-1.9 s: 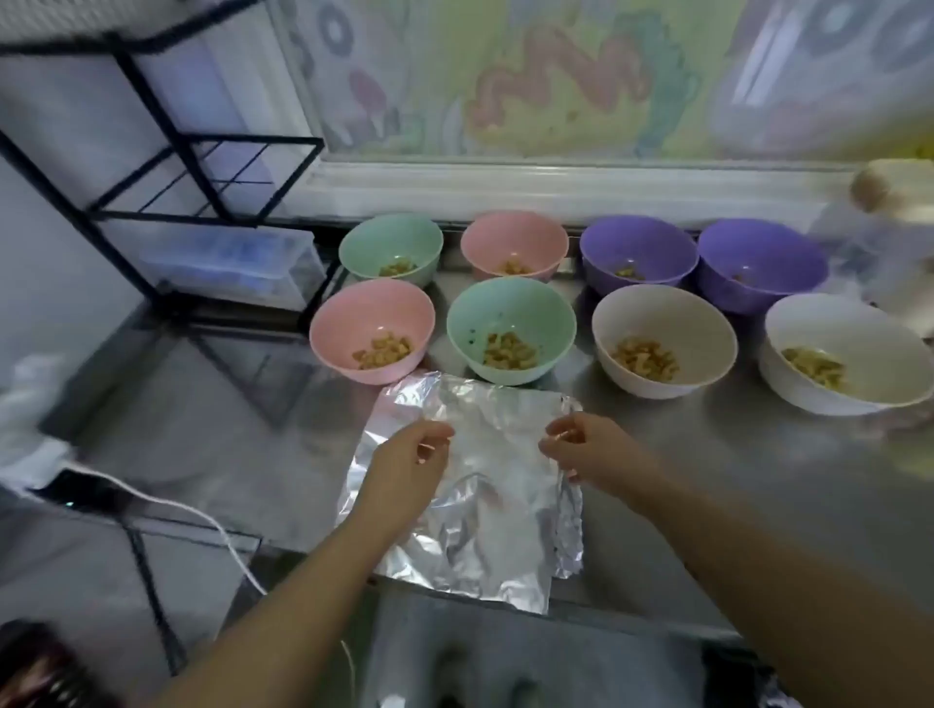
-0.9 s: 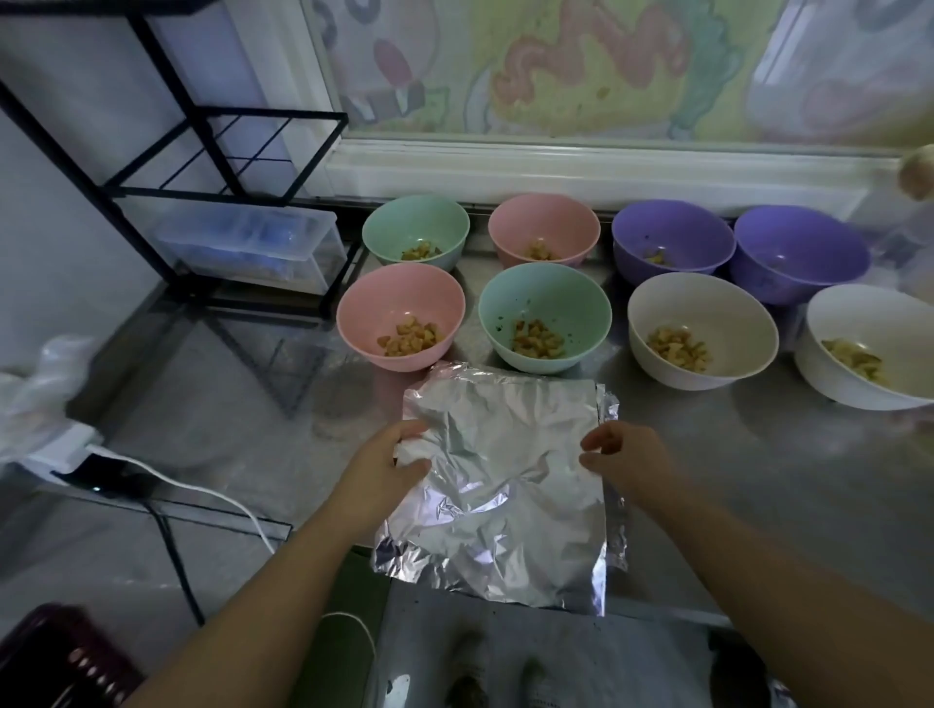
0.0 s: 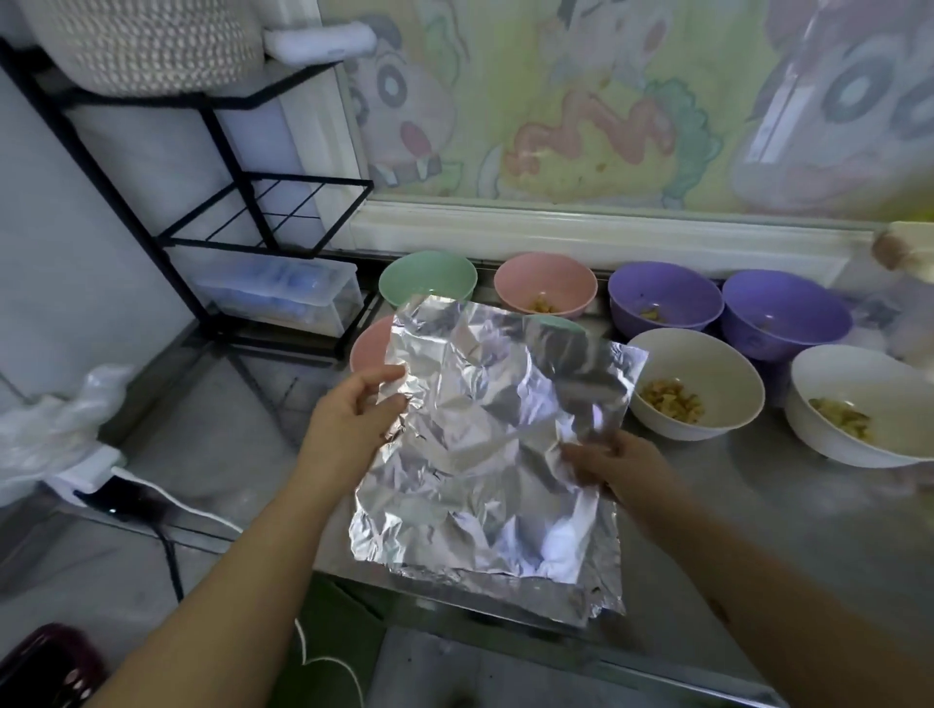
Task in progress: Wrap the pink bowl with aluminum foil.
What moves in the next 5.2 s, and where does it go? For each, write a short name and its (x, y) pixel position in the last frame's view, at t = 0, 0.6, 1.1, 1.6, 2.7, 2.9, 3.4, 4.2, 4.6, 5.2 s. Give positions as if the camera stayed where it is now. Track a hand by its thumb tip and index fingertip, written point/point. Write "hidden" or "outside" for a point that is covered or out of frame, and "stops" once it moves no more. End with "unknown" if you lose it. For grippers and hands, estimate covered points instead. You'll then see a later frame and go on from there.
aluminum foil sheet: (489, 441) (413, 364) (401, 371) (408, 368) (356, 405) (358, 408) (364, 411) (365, 413) (367, 427) (361, 424)
left hand: (402, 401)/(404, 376) (334, 365)/(335, 357) (346, 360)/(336, 353) (355, 367)/(345, 357) (362, 389)/(354, 353) (360, 394)/(342, 357) (357, 395)/(340, 359) (355, 380)/(338, 350) (338, 360)/(352, 359) (334, 361)/(338, 376)
right hand: (562, 455)/(570, 460) (479, 337)/(487, 357) (456, 330)/(462, 337) (460, 326)/(469, 331) (368, 370)/(369, 346) (366, 380)/(378, 346) (359, 353)/(356, 344) (374, 334)/(374, 332) (408, 358)/(403, 367) (398, 354)/(398, 373)

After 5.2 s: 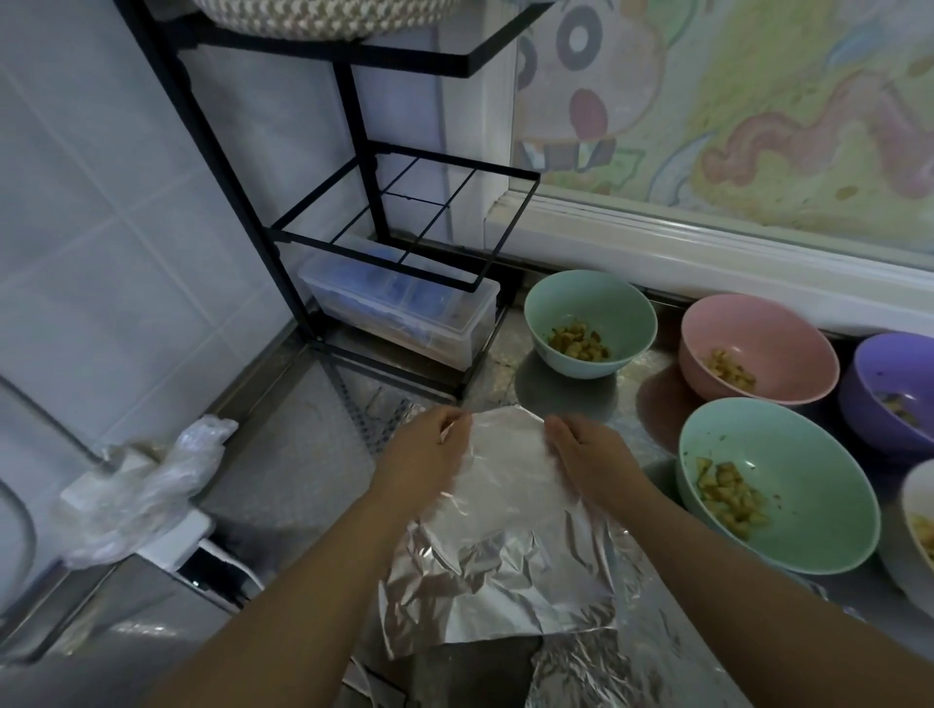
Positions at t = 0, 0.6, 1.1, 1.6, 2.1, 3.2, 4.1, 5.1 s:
aluminum foil sheet: (504, 518) (514, 524) (516, 525) (513, 509) (520, 507) (517, 503) (503, 484) (495, 495)
pink bowl: hidden hidden hidden (507, 502) (513, 501) (513, 497) (499, 481) (492, 495)
left hand: (468, 418)/(467, 432) (540, 576)/(487, 445) (540, 591)/(493, 446) (528, 598)/(503, 458) (525, 593)/(506, 460) (534, 590)/(504, 456) (522, 569)/(485, 445) (525, 557)/(486, 439)
right hand: (549, 418)/(540, 438) (499, 408)/(496, 420) (526, 565)/(542, 425) (545, 584)/(535, 444) (552, 516)/(593, 405) (582, 503)/(575, 485) (561, 461)/(568, 447) (428, 404)/(456, 430)

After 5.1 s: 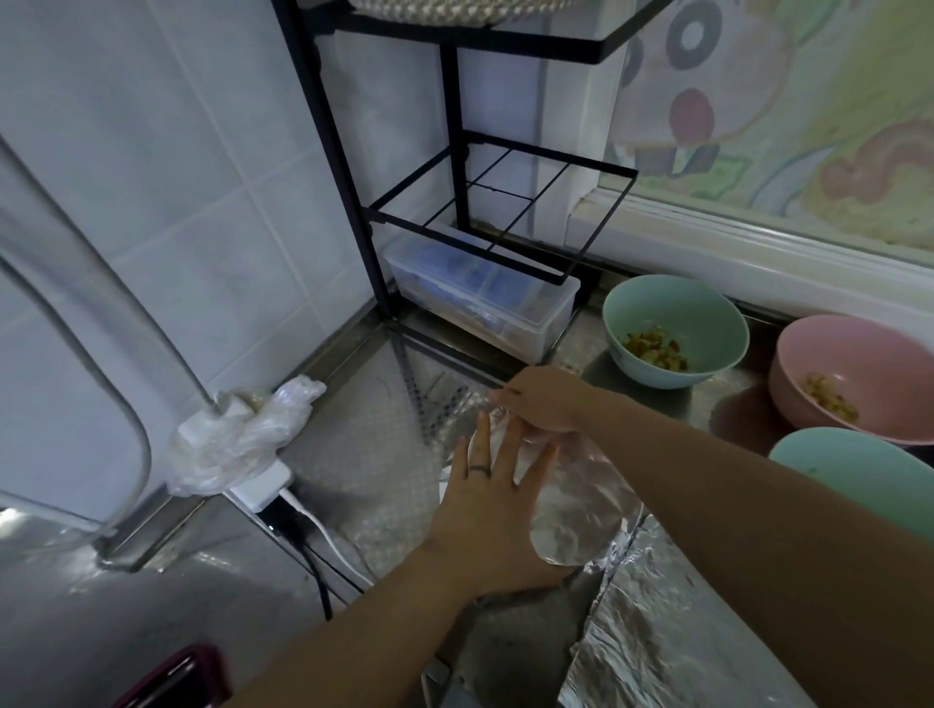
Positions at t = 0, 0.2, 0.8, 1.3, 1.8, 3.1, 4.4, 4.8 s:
aluminum foil sheet: (555, 492) (558, 491) (536, 476) (543, 480) (546, 493) (538, 486) (607, 461) (608, 461)
pink bowl: (552, 492) (555, 491) (536, 472) (543, 474) (546, 487) (545, 481) (611, 457) (611, 457)
left hand: (583, 558)/(553, 435) (584, 565)/(552, 437) (475, 454)/(476, 424) (542, 516)/(491, 429) (560, 555)/(520, 450) (487, 518)/(488, 509) (557, 496)/(542, 482) (568, 504)/(545, 490)
right hand: (495, 393)/(519, 423) (505, 386)/(515, 413) (583, 435)/(595, 409) (562, 423)/(589, 371) (508, 436)/(518, 394) (499, 537)/(498, 402) (550, 497)/(564, 377) (550, 497)/(564, 377)

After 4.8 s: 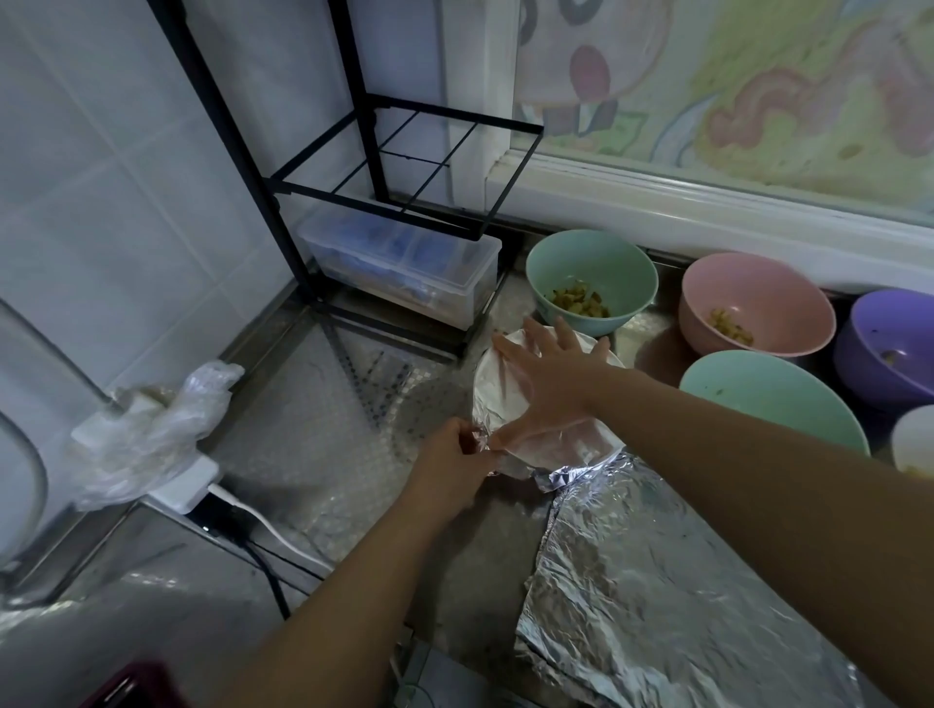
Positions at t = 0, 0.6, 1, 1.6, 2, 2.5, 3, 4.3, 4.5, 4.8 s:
pink bowl: (546, 404) (545, 403) (545, 401) (547, 401) (549, 401) (532, 403) stops
left hand: (510, 455)/(488, 446) (497, 454)/(505, 448) (487, 438)/(484, 434) (483, 407)/(513, 413) (506, 390)/(496, 361) (407, 357)/(445, 362) (467, 443)/(475, 442) (476, 447)/(462, 443) (479, 446)/(449, 439) (482, 443)/(473, 433)
right hand: (492, 450)/(496, 336) (491, 450)/(495, 336) (492, 448)/(495, 335) (491, 449)/(494, 336) (488, 445)/(496, 335) (463, 402)/(521, 320) (479, 449)/(490, 334) stops

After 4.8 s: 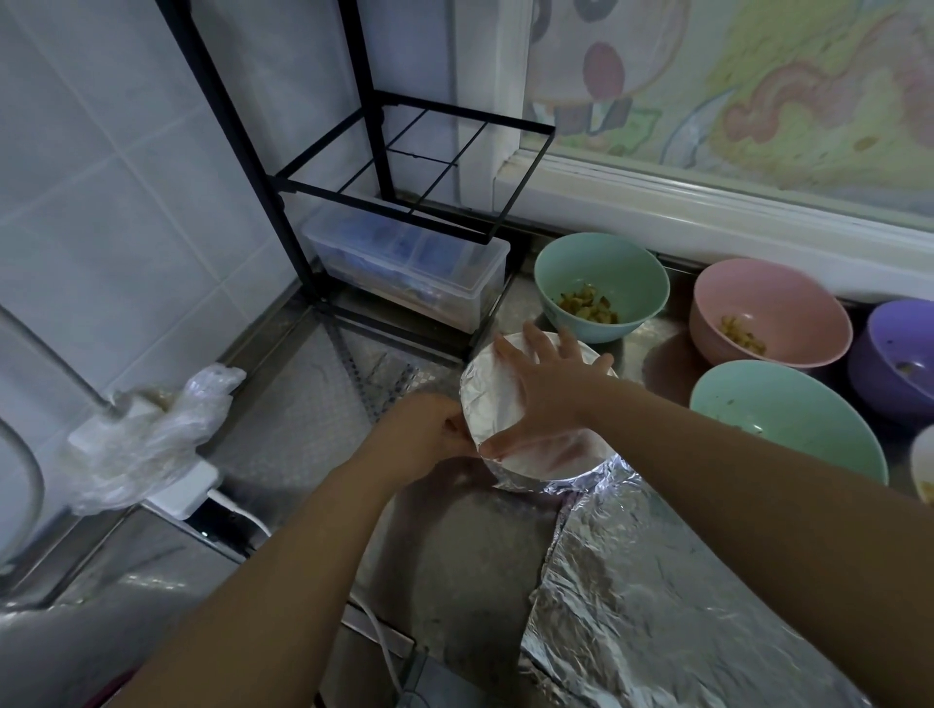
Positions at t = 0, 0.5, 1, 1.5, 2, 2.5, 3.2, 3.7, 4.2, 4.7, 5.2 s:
left hand: (487, 451)/(478, 440) (478, 421)/(473, 408) (488, 448)/(491, 450) (471, 481)/(464, 461) (489, 496)/(483, 468) (495, 457)/(486, 443) (480, 442)/(497, 417) (480, 384)/(518, 395) (477, 358)/(496, 378) (458, 341)/(467, 350) (480, 454)/(487, 476)
right hand: (482, 458)/(497, 338) (475, 425)/(531, 329) (490, 451)/(501, 335) (488, 452)/(501, 336) (490, 452)/(501, 336) (486, 452)/(501, 335) (486, 451)/(502, 335) (485, 451)/(502, 335) (480, 450)/(501, 335) (482, 454)/(495, 336) (476, 450)/(496, 337)

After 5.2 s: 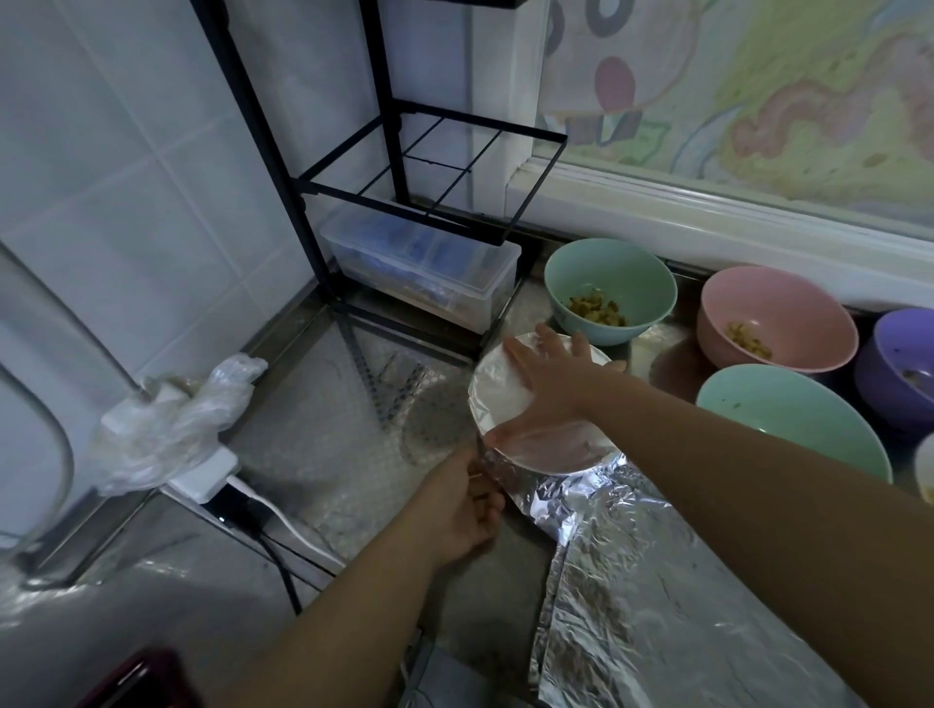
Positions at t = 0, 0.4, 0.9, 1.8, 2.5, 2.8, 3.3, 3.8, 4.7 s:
left hand: (488, 450)/(495, 471) (506, 464)/(516, 470) (525, 498)/(513, 473) (506, 474)/(511, 461) (479, 390)/(505, 390) (453, 378)/(463, 390) (454, 398)/(481, 392) (442, 401)/(479, 386) (477, 462)/(476, 441)
right hand: (485, 445)/(506, 338) (487, 446)/(505, 340) (486, 446)/(505, 340) (486, 447)/(505, 339) (471, 428)/(520, 336) (479, 433)/(508, 321) (472, 446)/(494, 337) (471, 443)/(496, 335) (482, 452)/(485, 340)

